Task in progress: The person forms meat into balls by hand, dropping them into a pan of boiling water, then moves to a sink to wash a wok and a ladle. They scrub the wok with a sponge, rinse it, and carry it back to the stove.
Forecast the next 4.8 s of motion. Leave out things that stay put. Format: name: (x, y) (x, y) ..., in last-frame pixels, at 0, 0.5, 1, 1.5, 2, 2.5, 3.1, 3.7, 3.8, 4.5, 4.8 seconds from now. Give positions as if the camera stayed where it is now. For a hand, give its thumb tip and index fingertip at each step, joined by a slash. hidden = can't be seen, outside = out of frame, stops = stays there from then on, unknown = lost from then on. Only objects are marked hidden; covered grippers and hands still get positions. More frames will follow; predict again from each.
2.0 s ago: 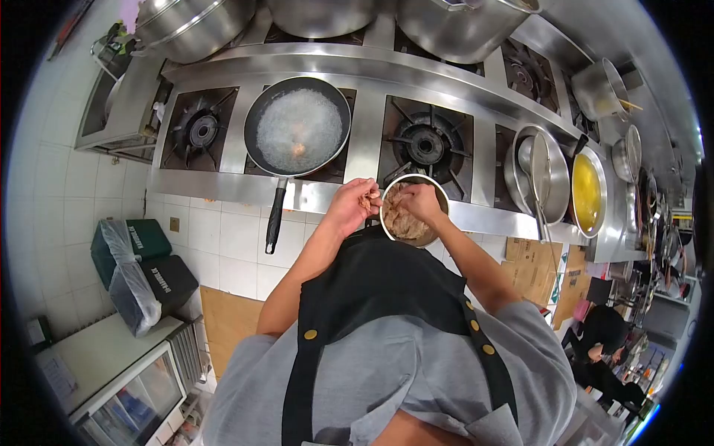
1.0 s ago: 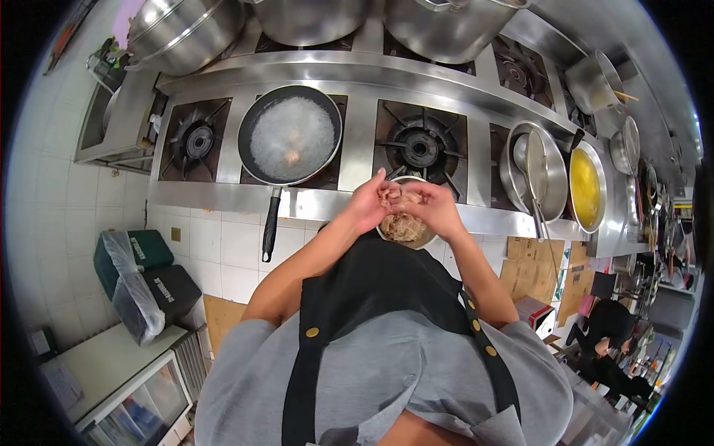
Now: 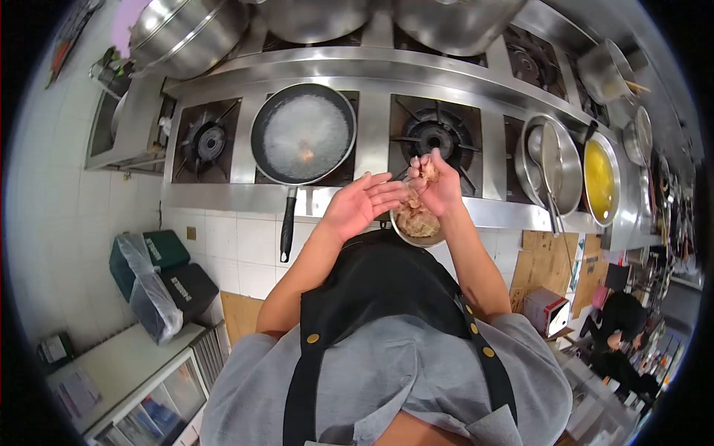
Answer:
lump of raw minced meat: (427, 172) (367, 187) (312, 141) stops
lump of raw minced meat: hidden hidden hidden hidden hidden (422, 194) (402, 206) (385, 198) (389, 196) (394, 196) (397, 201)
left hand: (365, 169)/(393, 173) (340, 179)/(358, 173) (318, 176)/(342, 173) (308, 211)/(329, 204) unknown
right hand: (435, 146)/(426, 155) (360, 191)/(347, 167) (333, 147)/(328, 143) (423, 179)/(422, 180) (418, 199)/(422, 192) (423, 198)/(418, 186) (405, 196)/(401, 191) (428, 206)/(426, 199) (421, 213)/(422, 207) (399, 200)/(394, 190) (401, 200)/(403, 184)

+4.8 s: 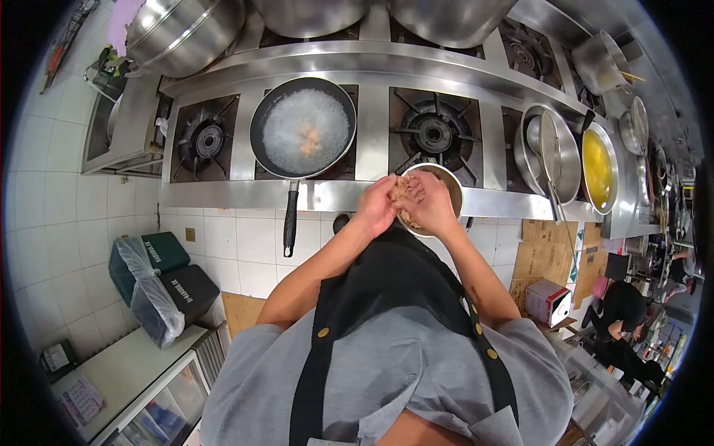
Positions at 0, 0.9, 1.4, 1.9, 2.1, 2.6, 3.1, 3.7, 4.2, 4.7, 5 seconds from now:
lump of raw minced meat: (402, 191) (353, 184) (418, 185) (426, 198) (422, 191) (425, 189) (413, 185) (305, 144) (297, 144) stops
left hand: (390, 173)/(405, 172) (330, 170)/(347, 166) (408, 179)/(415, 180) (421, 190)/(423, 187) (413, 185)/(414, 182) (408, 182)/(410, 177) (399, 182)/(400, 176) (310, 211)/(310, 207) (336, 204)/(338, 199) (393, 192)/(394, 190) (384, 190)/(387, 188)
right hand: (406, 189)/(407, 174) (348, 185)/(337, 164) (415, 189)/(419, 173) (429, 193)/(430, 182) (430, 183)/(426, 177) (441, 180)/(436, 172) (417, 186)/(415, 170) (299, 144)/(293, 132) (424, 194)/(424, 187) (414, 184)/(410, 176) (402, 193)/(405, 181)

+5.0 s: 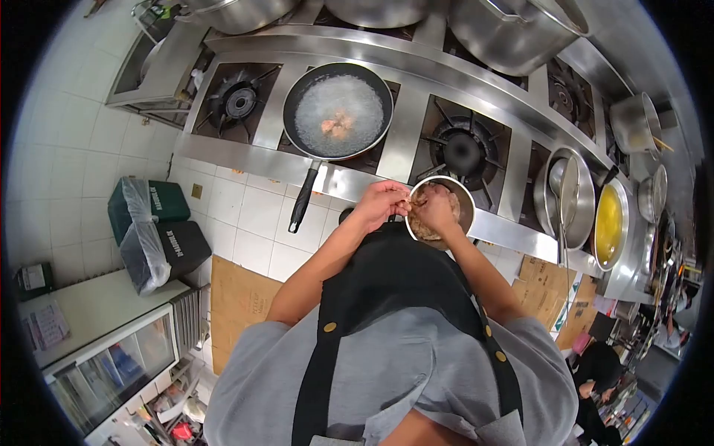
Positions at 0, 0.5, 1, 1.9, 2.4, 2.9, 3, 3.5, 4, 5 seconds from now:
lump of raw minced meat: hidden (430, 197) (461, 204) (465, 210) (472, 208) (458, 212) (459, 212) (453, 205) (458, 215) (482, 221)
left hand: (404, 190)/(408, 189) (406, 188)/(411, 189) (452, 195)/(456, 190) (456, 200)/(464, 198) (463, 206)/(465, 212) (459, 212)/(452, 219) (460, 210)/(451, 214) (453, 202)/(450, 204) (456, 206)/(456, 210) (461, 175)/(460, 181)
right hand: (419, 199)/(425, 187) (434, 198)/(436, 189) (459, 205)/(464, 193) (475, 213)/(479, 203) (484, 208)/(483, 201) (465, 219)/(464, 212) (461, 220)/(462, 215) (457, 209)/(453, 215) (463, 213)/(462, 214) (495, 210)/(490, 223)

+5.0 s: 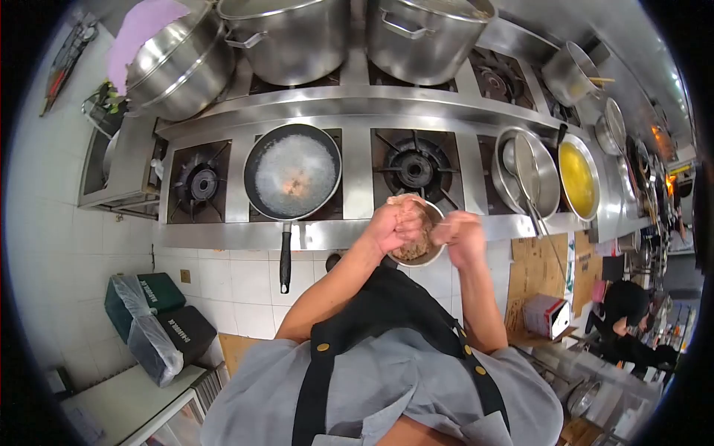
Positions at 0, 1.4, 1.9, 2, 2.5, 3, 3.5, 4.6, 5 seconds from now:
lump of raw minced meat: (443, 231) (426, 215) (400, 210) (380, 204) (296, 164) (285, 161) stops
left hand: (412, 198)/(413, 203) (401, 204)/(402, 200) (376, 211)/(379, 206) (346, 216)/(347, 212) (289, 248)/(298, 248) (368, 193)/(392, 195) (331, 222)/(350, 216) (381, 202)/(391, 201) (410, 218)/(411, 209)
right hand: (452, 216)/(451, 229) (424, 215)/(424, 202) (393, 213)/(391, 197) (366, 210)/(363, 191) (286, 155)/(287, 145) (384, 218)/(376, 205) (324, 131)/(328, 153) (413, 239)/(412, 234) (418, 228)/(415, 216)

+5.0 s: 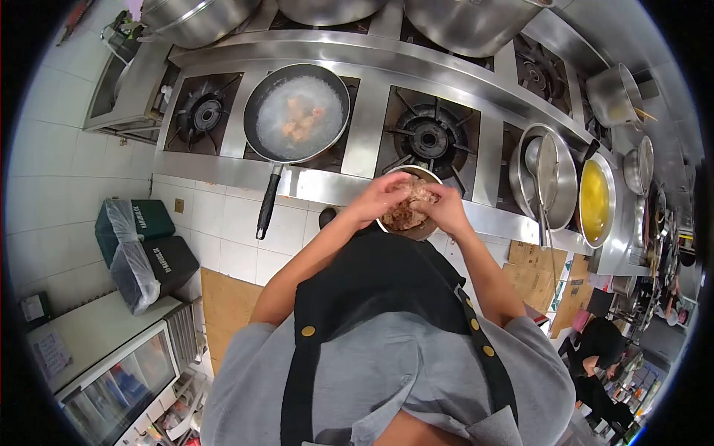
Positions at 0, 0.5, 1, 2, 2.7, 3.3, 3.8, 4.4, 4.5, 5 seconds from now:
left hand: (408, 188)/(413, 178) (419, 201)/(420, 199) (425, 193)/(431, 188) (414, 199)/(416, 202) (420, 194)/(423, 191) (422, 198)/(423, 198) (415, 197)/(417, 202) (407, 195)/(413, 196) (409, 196)/(413, 197) (433, 203)/(428, 200)
right hand: (416, 201)/(417, 187) (432, 209)/(433, 200) (429, 199)/(427, 192) (413, 207)/(419, 186) (439, 203)/(442, 194) (426, 189)/(421, 183) (423, 203)/(428, 200) (417, 193)/(417, 188) (416, 205)/(417, 196) (425, 207)/(426, 207)

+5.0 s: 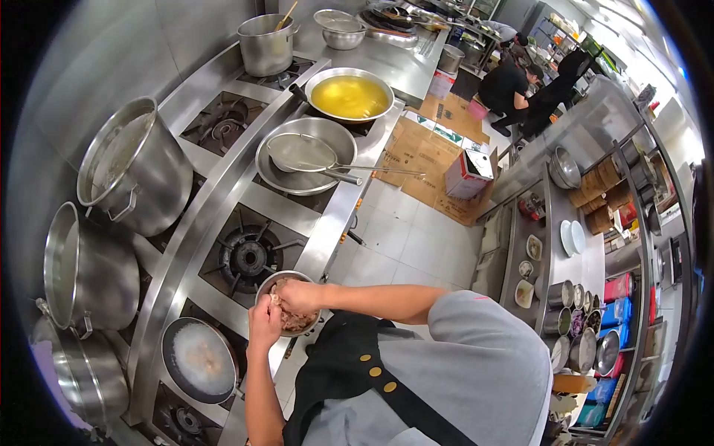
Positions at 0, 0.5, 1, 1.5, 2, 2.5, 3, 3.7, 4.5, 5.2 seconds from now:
lump of raw minced meat: (276, 299) (269, 303) (264, 311) (275, 304) (268, 283) (274, 296) (288, 301) hidden hidden hidden
left hand: (275, 301)/(272, 302) (266, 297)/(267, 299) (245, 301)/(251, 306) (268, 303)/(266, 299) (283, 304)/(280, 308) (273, 352)/(262, 334) (254, 355)/(254, 349) (251, 366)/(249, 361) (247, 399)/(250, 393) (251, 316)/(254, 306)
right hand: (283, 302)/(285, 299) (277, 302)/(282, 303) (274, 297)/(275, 302) (277, 322)/(269, 305) (268, 287)/(269, 288) (269, 298)/(266, 296) (287, 307)/(285, 301) (271, 314)/(273, 311) (279, 310)/(275, 309) (270, 314)/(261, 308)

